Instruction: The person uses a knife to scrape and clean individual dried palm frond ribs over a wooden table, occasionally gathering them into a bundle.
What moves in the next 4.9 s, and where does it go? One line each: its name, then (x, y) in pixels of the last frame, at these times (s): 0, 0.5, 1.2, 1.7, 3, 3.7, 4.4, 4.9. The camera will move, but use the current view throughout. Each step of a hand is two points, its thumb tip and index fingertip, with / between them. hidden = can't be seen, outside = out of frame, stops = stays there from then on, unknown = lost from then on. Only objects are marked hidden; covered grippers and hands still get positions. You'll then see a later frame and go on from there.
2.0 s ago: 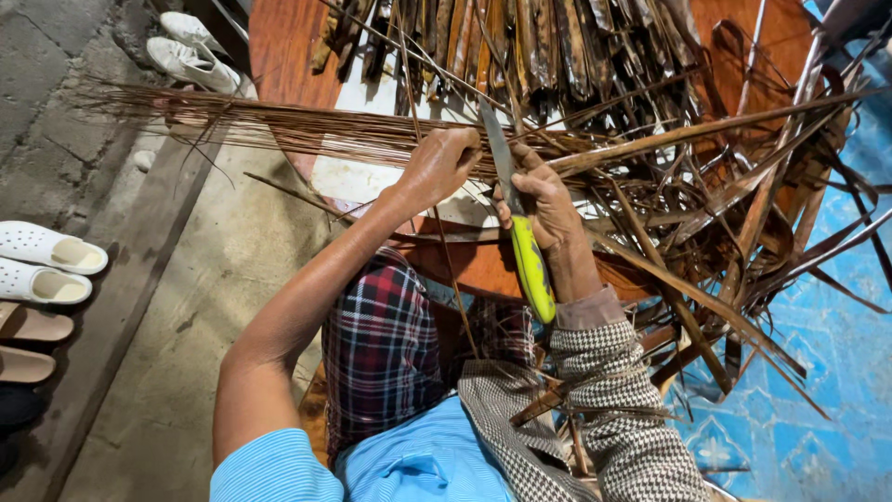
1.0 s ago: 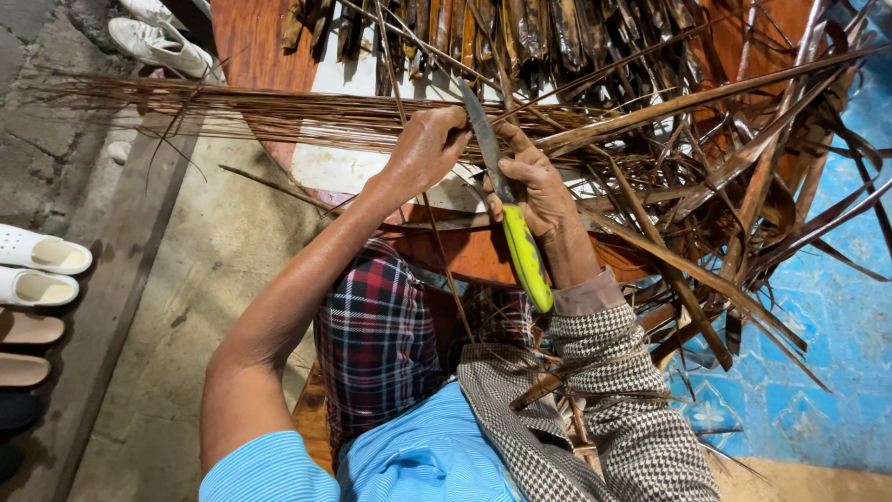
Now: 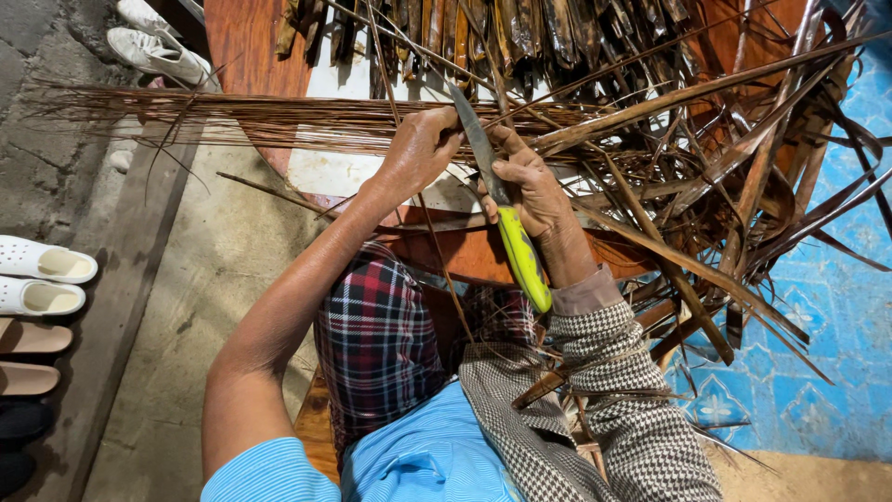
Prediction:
knife with lime-green handle: (503, 202) (520, 185) (503, 200) (507, 199) (504, 201) (504, 203) (496, 201) (496, 203)
thin brown palm frond rib: (530, 103) (545, 103) (532, 108) (533, 105) (539, 97) (548, 104) (522, 95) (524, 97)
right hand: (493, 167)/(486, 131) (519, 146)/(516, 117) (496, 160)/(490, 127) (500, 167)/(489, 137) (493, 167)/(485, 123) (492, 165)/(485, 125) stops

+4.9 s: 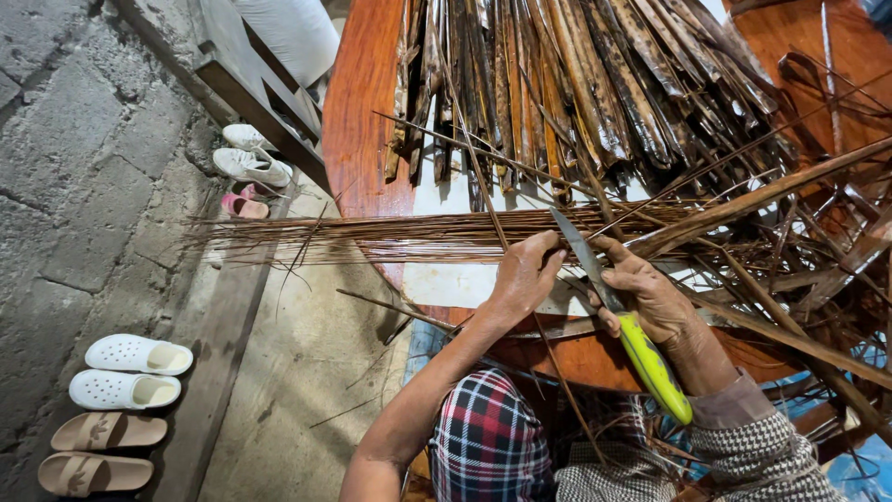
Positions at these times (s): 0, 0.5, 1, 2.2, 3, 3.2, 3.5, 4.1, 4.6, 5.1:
knife with lime-green handle: (619, 312) (618, 312) (617, 311) (615, 311) (613, 313) (614, 313) (616, 313) (623, 284) (626, 289) (622, 295)
thin brown palm frond rib: (636, 209) (635, 209) (637, 208) (645, 203) (649, 204) (652, 202) (654, 200) (658, 174) (659, 182) (645, 189)
left hand: (564, 253)/(564, 244) (564, 256)/(564, 250) (565, 252)/(563, 251) (556, 256)/(567, 244) (558, 254)/(563, 250) (568, 251)/(574, 247) (570, 249)/(574, 241) (571, 220)/(579, 217) (590, 211)/(600, 210) (581, 221)/(583, 223)
right hand: (603, 276)/(593, 241) (601, 278)/(590, 243) (600, 278)/(590, 242) (601, 276)/(589, 240) (599, 278)/(592, 238) (601, 279)/(591, 240) (601, 280)/(592, 239) (611, 244)/(604, 206) (612, 252)/(605, 212) (608, 260)/(601, 221)

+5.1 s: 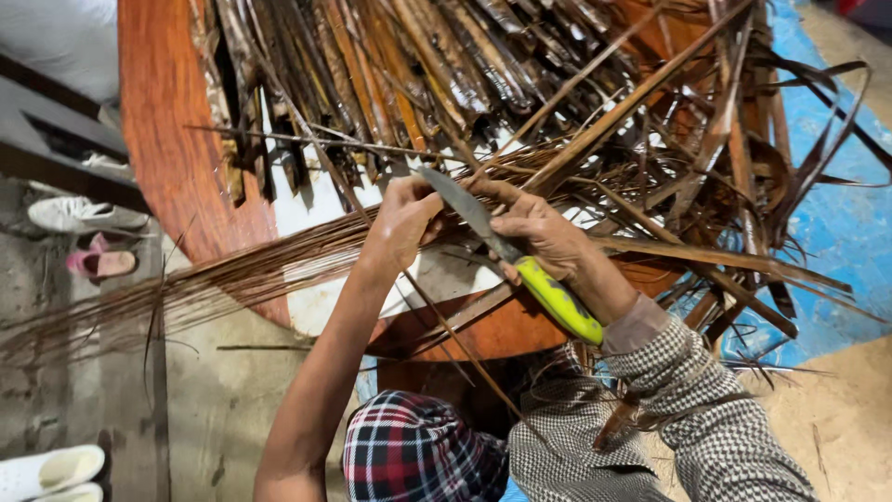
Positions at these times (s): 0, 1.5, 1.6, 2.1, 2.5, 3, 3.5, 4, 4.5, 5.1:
knife with lime-green handle: (514, 258) (508, 266) (508, 269) (512, 265) (510, 261) (506, 261) (517, 243) (512, 259) (511, 275) (546, 232)
thin brown palm frond rib: (505, 144) (496, 173) (498, 179) (509, 169) (512, 161) (508, 160) (510, 160) (504, 175) (499, 182) (510, 174)
left hand: (453, 194)/(456, 196) (447, 217)/(457, 211) (453, 215)/(458, 211) (473, 213)/(475, 211) (482, 203)/(481, 207) (472, 210)/(475, 212) (454, 232)/(454, 232) (456, 225)/(459, 229) (455, 221)/(467, 219) (439, 242)/(447, 246)
right hand: (491, 228)/(474, 188) (486, 239)/(472, 206) (483, 240)/(468, 207) (488, 235)/(477, 208) (488, 231)/(480, 207) (482, 230)/(476, 206) (497, 207)/(493, 193) (493, 229)/(489, 202) (489, 245)/(477, 217) (527, 193)/(516, 173)

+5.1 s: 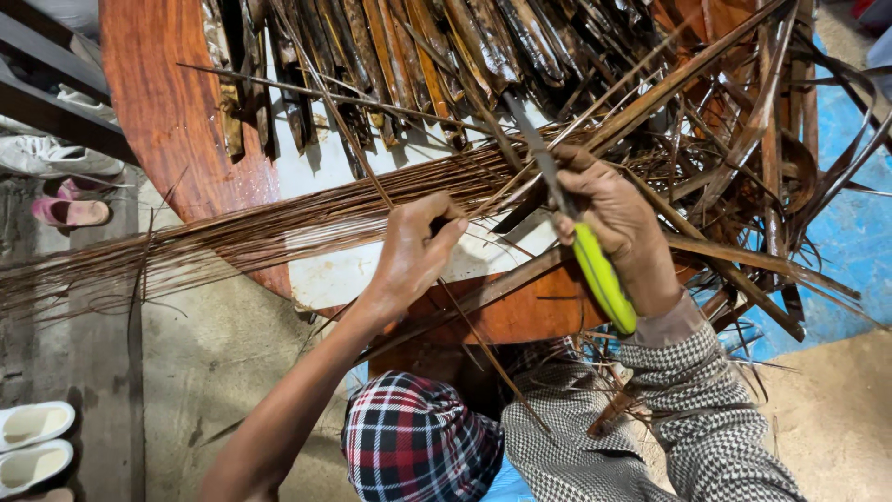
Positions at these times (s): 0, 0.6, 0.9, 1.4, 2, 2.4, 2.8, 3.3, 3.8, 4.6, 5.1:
knife with lime-green handle: (573, 218) (544, 260) (542, 273) (528, 260) (524, 233) (525, 237) (543, 220) (542, 219) (542, 193) (532, 205) (528, 202)
thin brown palm frond rib: (544, 152) (539, 164) (543, 168) (563, 141) (563, 117) (555, 115) (537, 126) (530, 120) (534, 97) (524, 114) (524, 109)
left hand: (462, 219)/(470, 224) (476, 207)/(480, 218) (483, 207)/(486, 207) (475, 219)/(481, 210) (490, 195)/(493, 196) (475, 200)/(479, 203) (475, 190)/(473, 206) (472, 187)/(471, 196) (468, 166)/(471, 173) (488, 166)/(488, 167) (484, 155)/(487, 157)
right hand: (558, 174)/(548, 152) (530, 218)/(519, 185) (518, 237)/(502, 196) (512, 222)/(507, 198) (503, 195)/(493, 170) (508, 201)/(495, 175) (522, 183)/(513, 157) (521, 182)/(513, 154) (528, 153)/(516, 122) (511, 177)/(499, 151) (503, 172)/(488, 147)

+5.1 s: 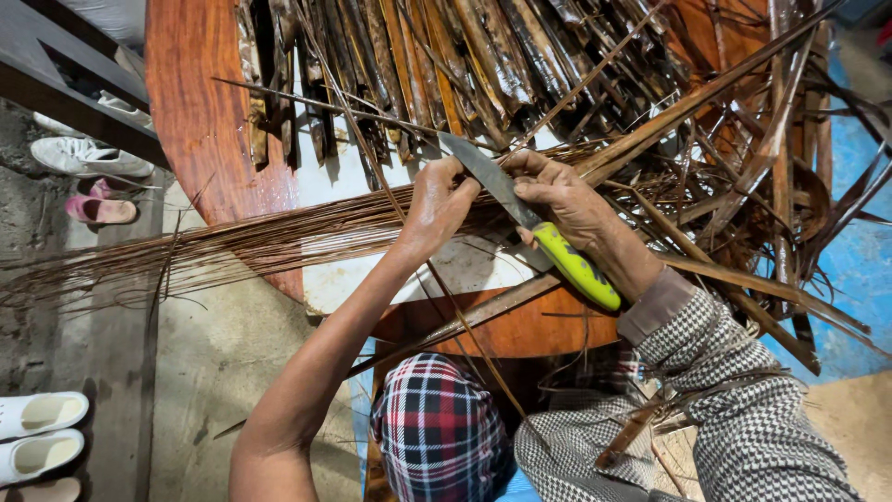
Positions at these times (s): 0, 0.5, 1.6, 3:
knife with lime-green handle: (532, 222) (534, 220) (516, 245) (529, 253)
thin brown palm frond rib: (531, 132) (536, 129) (588, 176) (590, 183)
left hand: (492, 174)/(494, 177) (491, 177)/(495, 177) (542, 457)/(549, 441) (608, 432)/(608, 422)
right hand: (509, 191)/(496, 167) (515, 188)/(502, 165) (494, 218)/(476, 192) (505, 227)/(485, 195)

